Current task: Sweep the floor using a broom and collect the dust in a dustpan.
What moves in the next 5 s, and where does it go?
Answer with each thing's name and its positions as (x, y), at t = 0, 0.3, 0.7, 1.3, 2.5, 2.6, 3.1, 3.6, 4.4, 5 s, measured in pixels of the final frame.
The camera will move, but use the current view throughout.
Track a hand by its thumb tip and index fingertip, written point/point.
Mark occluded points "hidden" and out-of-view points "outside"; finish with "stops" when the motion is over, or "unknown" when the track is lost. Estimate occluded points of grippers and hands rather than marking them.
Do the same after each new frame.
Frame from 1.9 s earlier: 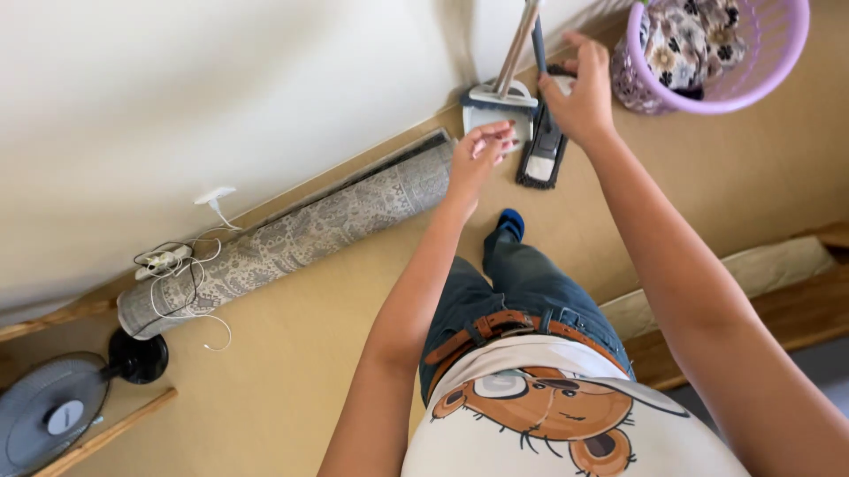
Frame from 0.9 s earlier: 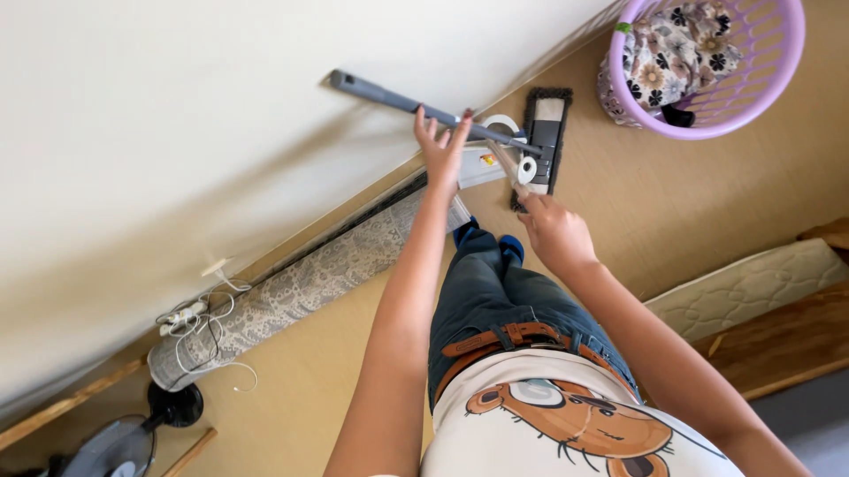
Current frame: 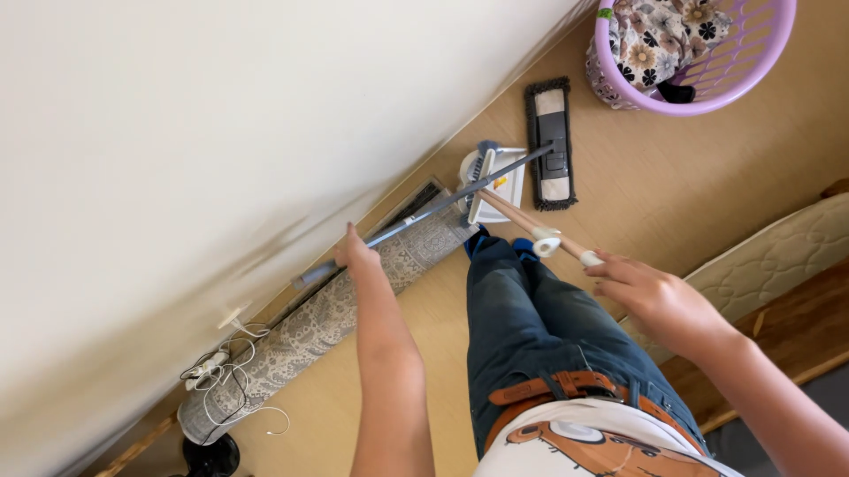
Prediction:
grey flat mop: (480, 184) (487, 191) (472, 172) (434, 133) (416, 127) (419, 124) (452, 98) (442, 104) (453, 120) (458, 107)
broom with blue bristles: (528, 224) (530, 223) (554, 226) (602, 254) (595, 237) (591, 235) (581, 229) (581, 225) (589, 229) (598, 215)
white long-handled dustpan: (495, 186) (495, 194) (518, 208) (583, 257) (562, 244) (560, 241) (548, 231) (550, 226) (558, 229) (565, 218)
left hand: (349, 223)/(334, 253) (351, 259)/(368, 282) (376, 171)/(386, 179) (367, 124)/(360, 126) (361, 102)/(350, 99) (369, 102)/(358, 97) (447, 44)/(441, 44) (446, 71)/(407, 61) (445, 91)/(444, 81) (452, 62)/(434, 62)
right hand: (622, 300)/(602, 288) (644, 301)/(619, 290) (667, 293)/(644, 285) (692, 299)/(667, 290) (653, 260)/(643, 249) (648, 260)/(638, 248) (635, 260)/(622, 248) (631, 258)/(619, 246) (646, 262)/(634, 247) (645, 244)/(635, 228)

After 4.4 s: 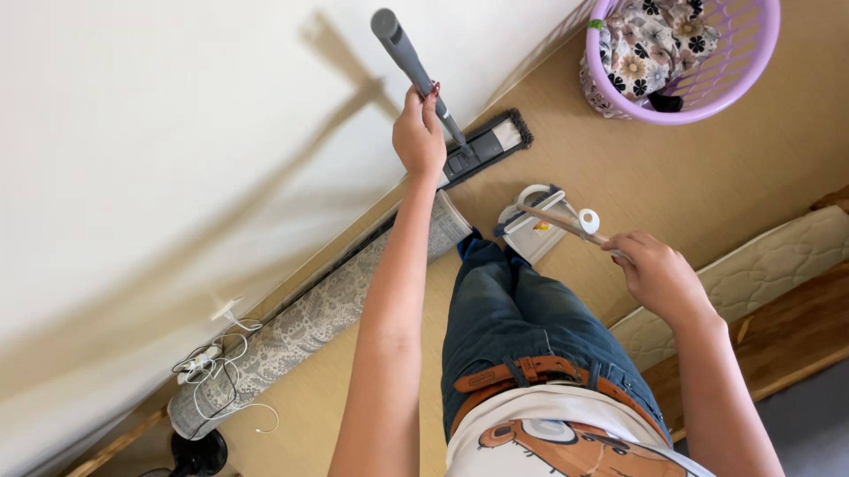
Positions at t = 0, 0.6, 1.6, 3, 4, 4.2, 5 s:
grey flat mop: (447, 122) (454, 106) (468, 143) stops
broom with blue bristles: (564, 225) (572, 212) (528, 246) (523, 331) (647, 383) (669, 360) (551, 389)
white long-handled dustpan: (535, 225) (542, 215) (523, 205) (515, 245) (487, 329) (499, 342) (439, 407)
left hand: (432, 90)/(431, 80) (441, 64)/(425, 63) (547, 255)/(543, 278) (533, 357)/(529, 359) (480, 410)/(478, 424) (478, 430)/(480, 442) outside
right hand: (615, 259)/(605, 243) (615, 242)/(606, 226) (561, 323)/(546, 319) (543, 412)/(540, 370) (709, 469)/(699, 445) (712, 433)/(706, 420) (575, 455)/(572, 444)

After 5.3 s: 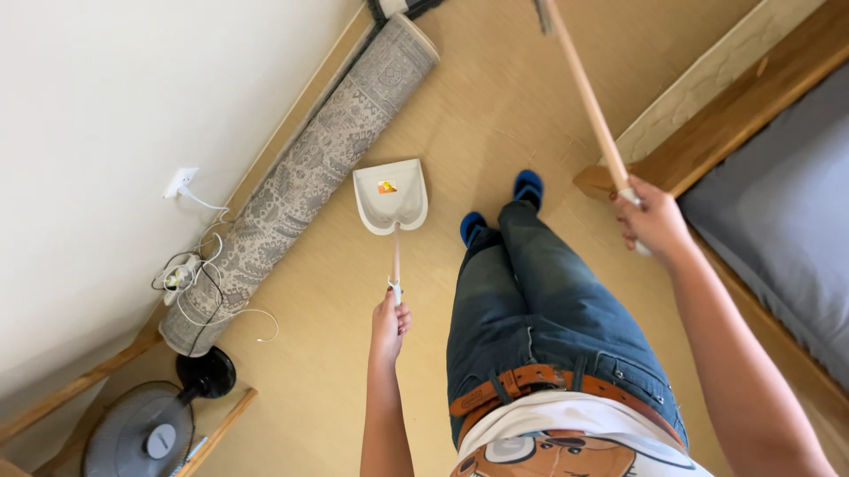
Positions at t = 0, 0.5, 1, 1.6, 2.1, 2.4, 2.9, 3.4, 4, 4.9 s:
broom with blue bristles: (590, 106) (620, 129) (617, 68) (529, 126) (520, 122) (480, 186) (457, 205) (400, 290) (457, 210) (436, 224)
white long-handled dustpan: (391, 200) (411, 200) (427, 194) (420, 217) (411, 272) (403, 303) (389, 358) (388, 386) (393, 390) (388, 384)
left hand: (390, 291)/(405, 294) (397, 287)/(412, 291) (414, 300)/(429, 301) (443, 329)/(460, 321) (444, 363)/(460, 353) (441, 392)/(459, 379) (429, 427)/(443, 416) (430, 452)/(442, 445) (433, 460)/(449, 458) (423, 455)/(437, 450)
right hand: (617, 203)/(619, 180) (629, 223)/(639, 202) (625, 155)/(640, 133) (576, 195)/(567, 165) (595, 174)/(577, 147) (535, 232)/(521, 207) (523, 237)/(514, 213) (460, 306)/(447, 289) (501, 243)/(505, 231) (496, 261)/(485, 239)

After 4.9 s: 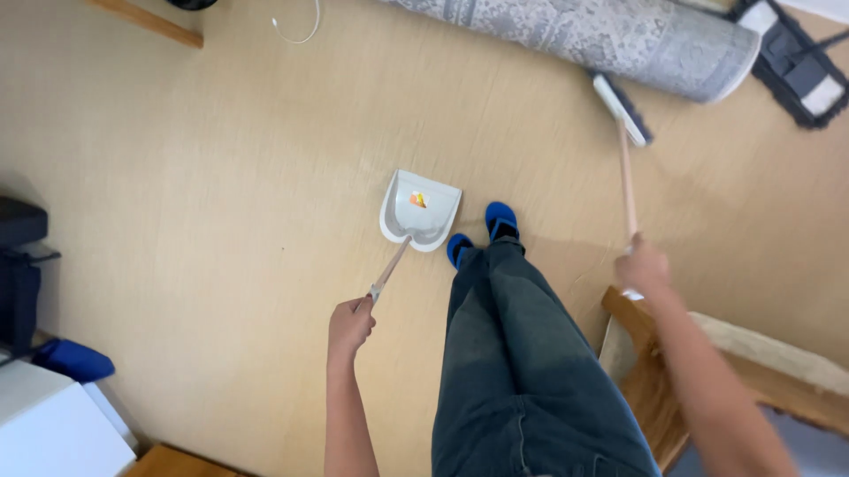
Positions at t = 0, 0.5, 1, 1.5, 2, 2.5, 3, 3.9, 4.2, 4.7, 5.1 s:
broom with blue bristles: (627, 183) (501, 232) (526, 131) (452, 245) (464, 105) (401, 240) (378, 68) (361, 134) (305, 223) (294, 62) (258, 107)
white long-handled dustpan: (418, 215) (409, 221) (385, 235) (365, 254) (338, 259) (331, 260) (287, 227) (218, 229) (213, 230) (187, 220) (175, 208)
left hand: (369, 297)/(375, 306) (364, 297)/(367, 320) (353, 309)/(362, 327) (345, 320)/(353, 337) (324, 327)/(336, 345) (310, 327)/(320, 341) (257, 306)/(268, 324) (222, 283)/(235, 301) (220, 281)/(232, 300) (188, 287)/(207, 297) (184, 278)/(202, 288)
right hand: (619, 265)/(629, 242) (596, 300)/(570, 276) (549, 184)/(561, 168) (523, 275)/(512, 251) (493, 156)/(499, 141) (467, 261)/(458, 243) (415, 110)/(422, 93) (395, 190)/(397, 170) (357, 247)/(354, 227) (338, 93)/(342, 75) (320, 139)/(309, 116)

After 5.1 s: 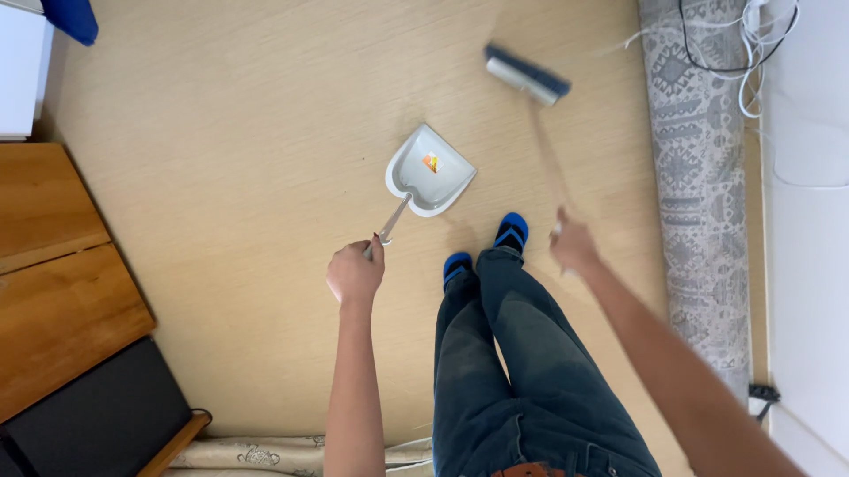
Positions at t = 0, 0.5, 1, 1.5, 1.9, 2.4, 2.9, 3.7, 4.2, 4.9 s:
broom with blue bristles: (545, 151) (559, 160) (581, 77) (450, 219) (493, 183) (434, 234) (608, 320) (553, 335) (595, 360) (503, 358)
white long-handled dustpan: (427, 175) (424, 173) (408, 162) (380, 171) (351, 160) (350, 163) (388, 165) (450, 181) (465, 202) (450, 230)
left hand: (376, 239)/(371, 250) (364, 228)/(361, 240) (360, 231)/(358, 244) (352, 226)/(345, 248) (310, 219)/(304, 238) (296, 201)/(292, 218) (324, 201)/(310, 214) (368, 191)/(356, 190) (368, 200)/(352, 194) (367, 220)/(351, 211)
right hand: (553, 236)/(564, 207) (625, 234)/(622, 206) (562, 150)/(580, 129) (487, 286)/(488, 260) (501, 254)/(517, 229) (461, 309)/(468, 279) (575, 340)/(574, 348) (531, 416)/(552, 396) (546, 372)/(550, 369) (491, 439)/(507, 411)

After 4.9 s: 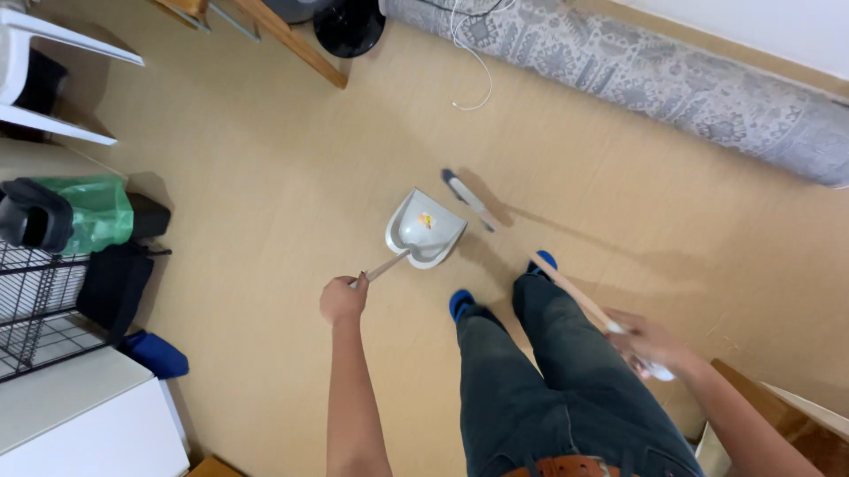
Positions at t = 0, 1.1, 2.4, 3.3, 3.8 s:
broom with blue bristles: (550, 273) (541, 325) (597, 357) (501, 349) (572, 361)
white long-handled dustpan: (423, 232) (488, 272) (497, 278) (455, 308) (427, 326)
left hand: (365, 275)/(354, 281) (441, 294)/(424, 301) (438, 305)/(424, 306) (407, 348)/(395, 352) (373, 374)/(365, 377)
right hand: (609, 339)/(604, 309) (521, 381)/(526, 372) (621, 443)/(617, 425) (515, 426)/(526, 393) (599, 458)/(614, 433)

